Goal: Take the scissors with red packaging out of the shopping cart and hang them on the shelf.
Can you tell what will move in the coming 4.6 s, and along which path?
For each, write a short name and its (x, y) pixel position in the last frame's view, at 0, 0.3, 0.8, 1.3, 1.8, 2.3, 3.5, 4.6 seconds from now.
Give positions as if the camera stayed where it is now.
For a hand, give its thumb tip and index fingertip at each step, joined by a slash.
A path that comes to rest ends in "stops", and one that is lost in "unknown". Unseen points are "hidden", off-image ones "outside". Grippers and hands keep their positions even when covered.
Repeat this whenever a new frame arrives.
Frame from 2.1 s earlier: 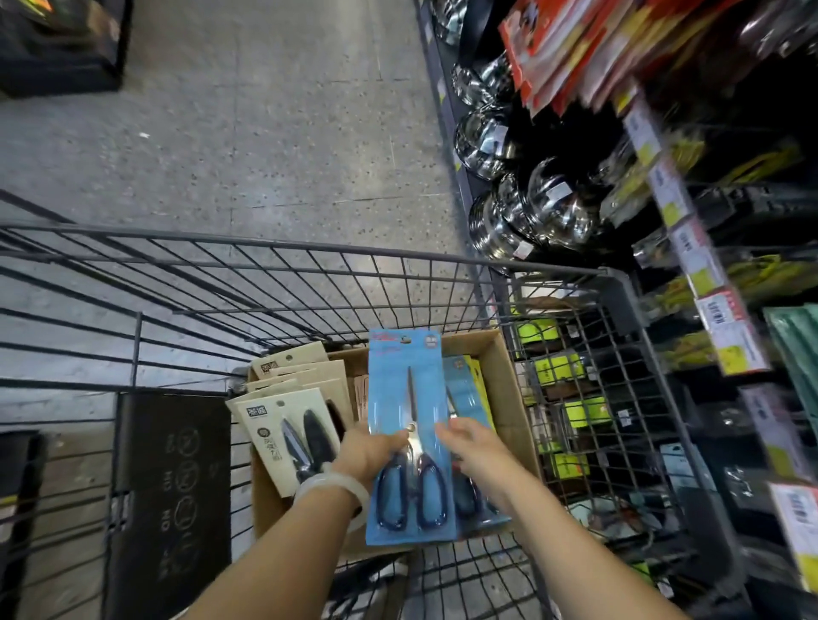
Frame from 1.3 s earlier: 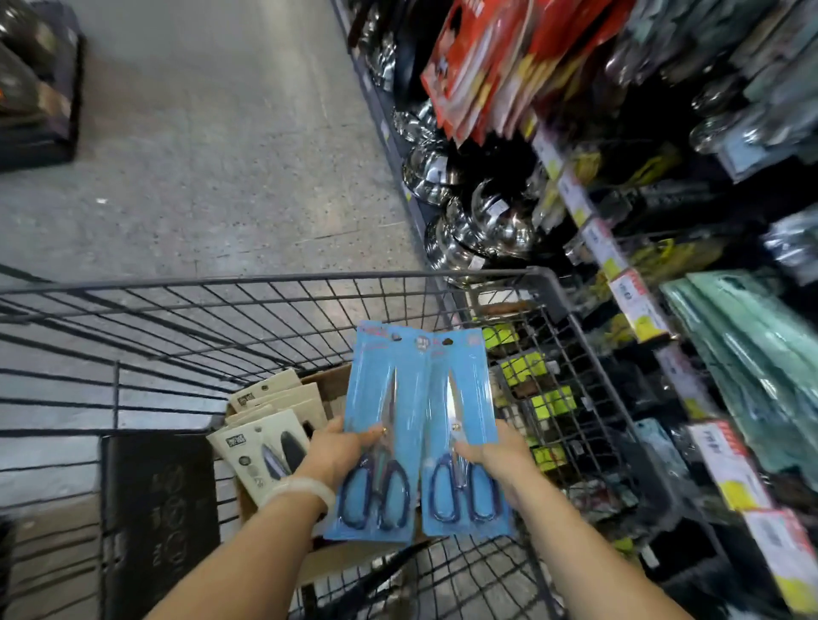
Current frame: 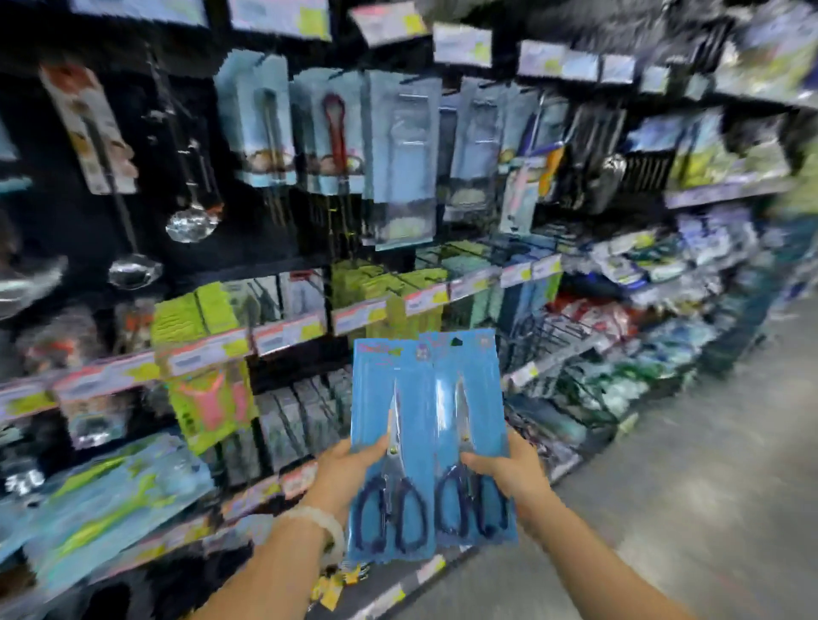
scissors in blue packaging: (392, 450) (489, 407) (523, 361) (532, 352) (544, 346) (546, 341) (537, 305) hidden
scissors in blue packaging: (468, 437) (557, 399) (586, 349) (576, 311) (565, 315) (547, 288) hidden hidden
left hand: (395, 433)/(384, 437) (492, 392)/(489, 392) (526, 343)/(522, 347) (536, 337)/(532, 340) (547, 335)/(543, 335) (549, 328)/(543, 331) (540, 309)/(514, 307) outside
right hand: (459, 459)/(470, 438) (551, 418)/(558, 402) (577, 361)/(585, 351) (574, 320)/(573, 313) (565, 325)/(558, 321) (556, 292)/(546, 314) (547, 298)/(550, 297) outside

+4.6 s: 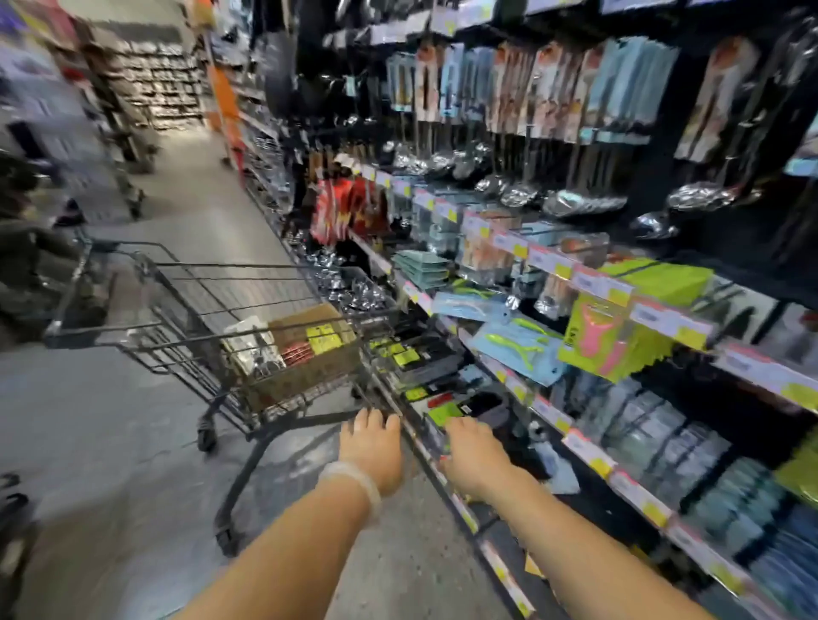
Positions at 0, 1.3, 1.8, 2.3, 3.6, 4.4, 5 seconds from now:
red scissors on red-and-white card: hidden (300, 359) (300, 359) (300, 359) (276, 368) (353, 294) (493, 366)
red scissors on red-and-white card: hidden hidden hidden hidden (278, 292) (337, 224) (457, 290)
left hand: (395, 453)/(392, 412) (281, 300)/(279, 296) (282, 324)/(278, 323) (287, 339)/(287, 345) (270, 343)/(267, 348) (342, 278)/(348, 277) (474, 346)/(484, 353)
right hand: (437, 456)/(445, 426) (312, 294)/(318, 288) (307, 322)/(316, 320) (289, 341)/(307, 342) (297, 344)/(306, 349) (350, 293)/(353, 291) (484, 363)/(495, 369)

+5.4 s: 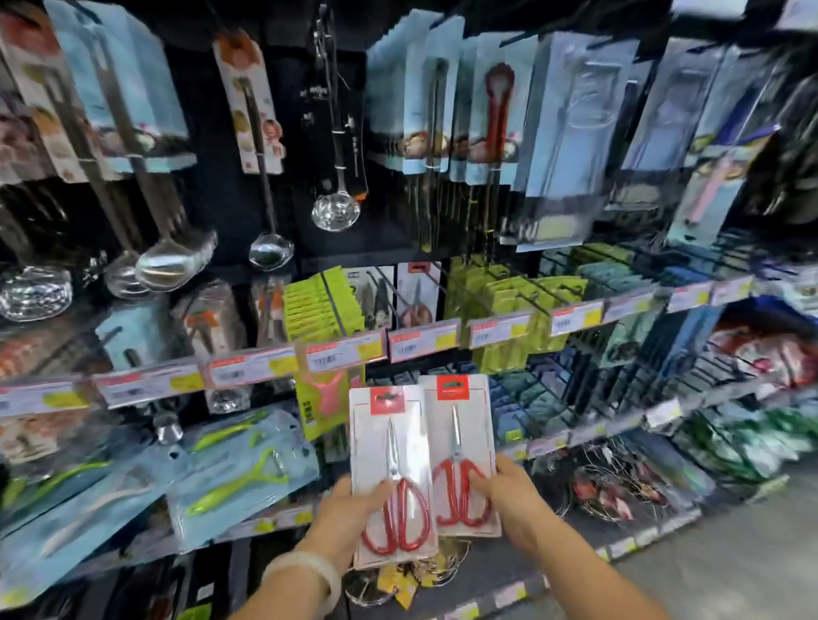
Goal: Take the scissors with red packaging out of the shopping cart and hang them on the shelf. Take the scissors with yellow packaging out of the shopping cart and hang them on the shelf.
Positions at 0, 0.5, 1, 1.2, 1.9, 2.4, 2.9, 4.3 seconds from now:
red scissors on red-and-white card: (391, 474) (422, 431) (433, 425) (440, 418) (460, 420) (483, 378) (463, 360) (463, 360)
red scissors on red-and-white card: (458, 455) (475, 356) (490, 356) (500, 355) (500, 274) (500, 274) (500, 274) hidden
left hand: (398, 485)/(386, 478) (420, 436)/(418, 426) (434, 432)/(428, 418) (443, 427)/(437, 414) (467, 427)/(456, 422) (480, 383)/(479, 388) (452, 391)/(418, 396) unknown
right hand: (464, 479)/(460, 466) (485, 393)/(483, 384) (488, 399)/(478, 393) (490, 398)/(480, 394) (474, 410)/(464, 403) (499, 372)/(497, 355) (477, 371)/(479, 368) outside

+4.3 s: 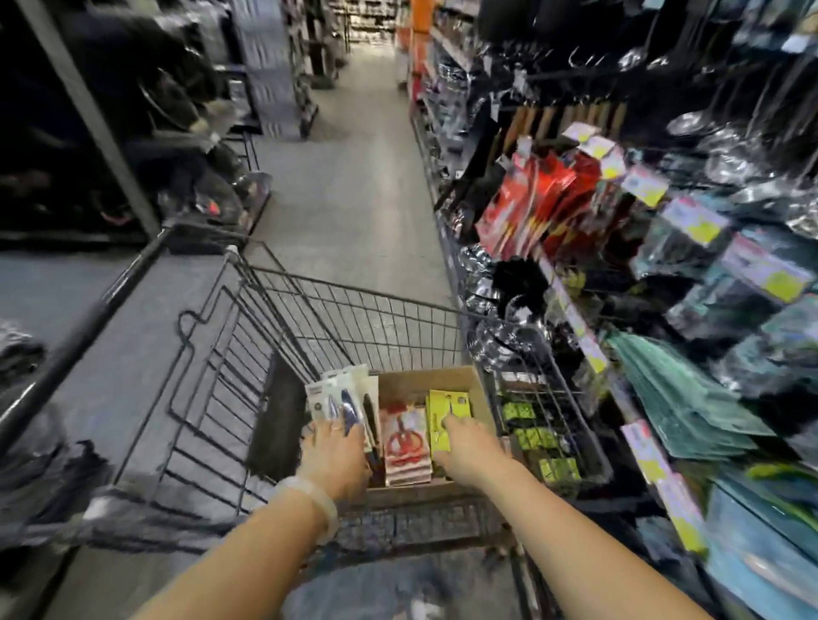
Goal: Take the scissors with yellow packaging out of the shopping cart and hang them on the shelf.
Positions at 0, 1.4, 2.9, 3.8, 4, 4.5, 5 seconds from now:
red scissors on card labelled Kitchen: (404, 437) (391, 391) (454, 406) hidden hidden hidden hidden
left hand: (370, 466)/(361, 426) (395, 396)/(384, 395) (453, 411)/(448, 405) unknown
right hand: (438, 448)/(447, 423) (399, 425)/(398, 419) (507, 447)/(515, 441) unknown

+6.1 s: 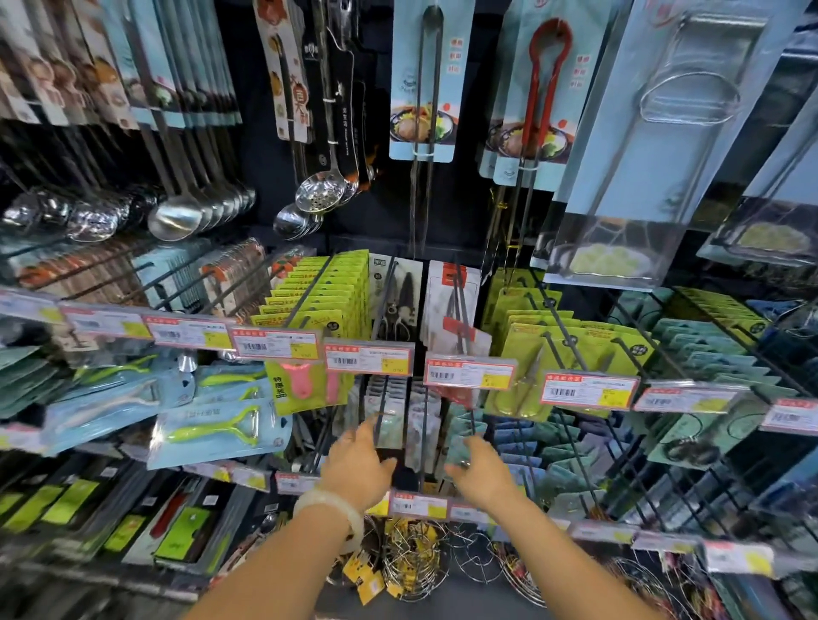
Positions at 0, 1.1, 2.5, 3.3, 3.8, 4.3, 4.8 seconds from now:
left hand: (392, 452)/(368, 417) outside outside outside outside outside outside
right hand: (444, 461)/(463, 436) outside outside outside outside outside outside

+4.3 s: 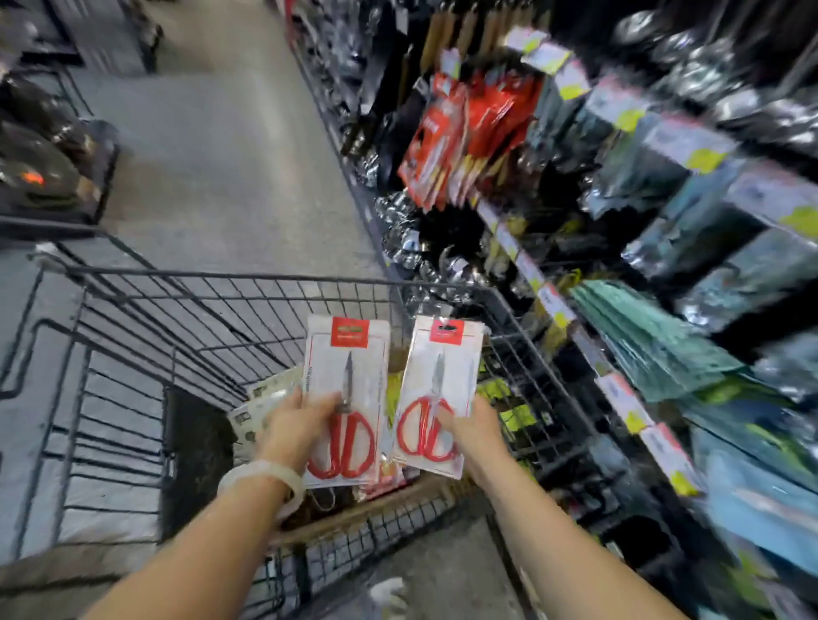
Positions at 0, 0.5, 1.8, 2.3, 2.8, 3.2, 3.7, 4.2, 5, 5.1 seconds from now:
red scissors on red-and-white card: (345, 401) outside hidden hidden hidden hidden hidden hidden hidden hidden
red scissors on red-and-white card: (436, 396) outside hidden hidden hidden hidden hidden hidden hidden hidden
left hand: (349, 388)/(341, 391) outside unknown
right hand: (435, 413)/(437, 399) outside unknown

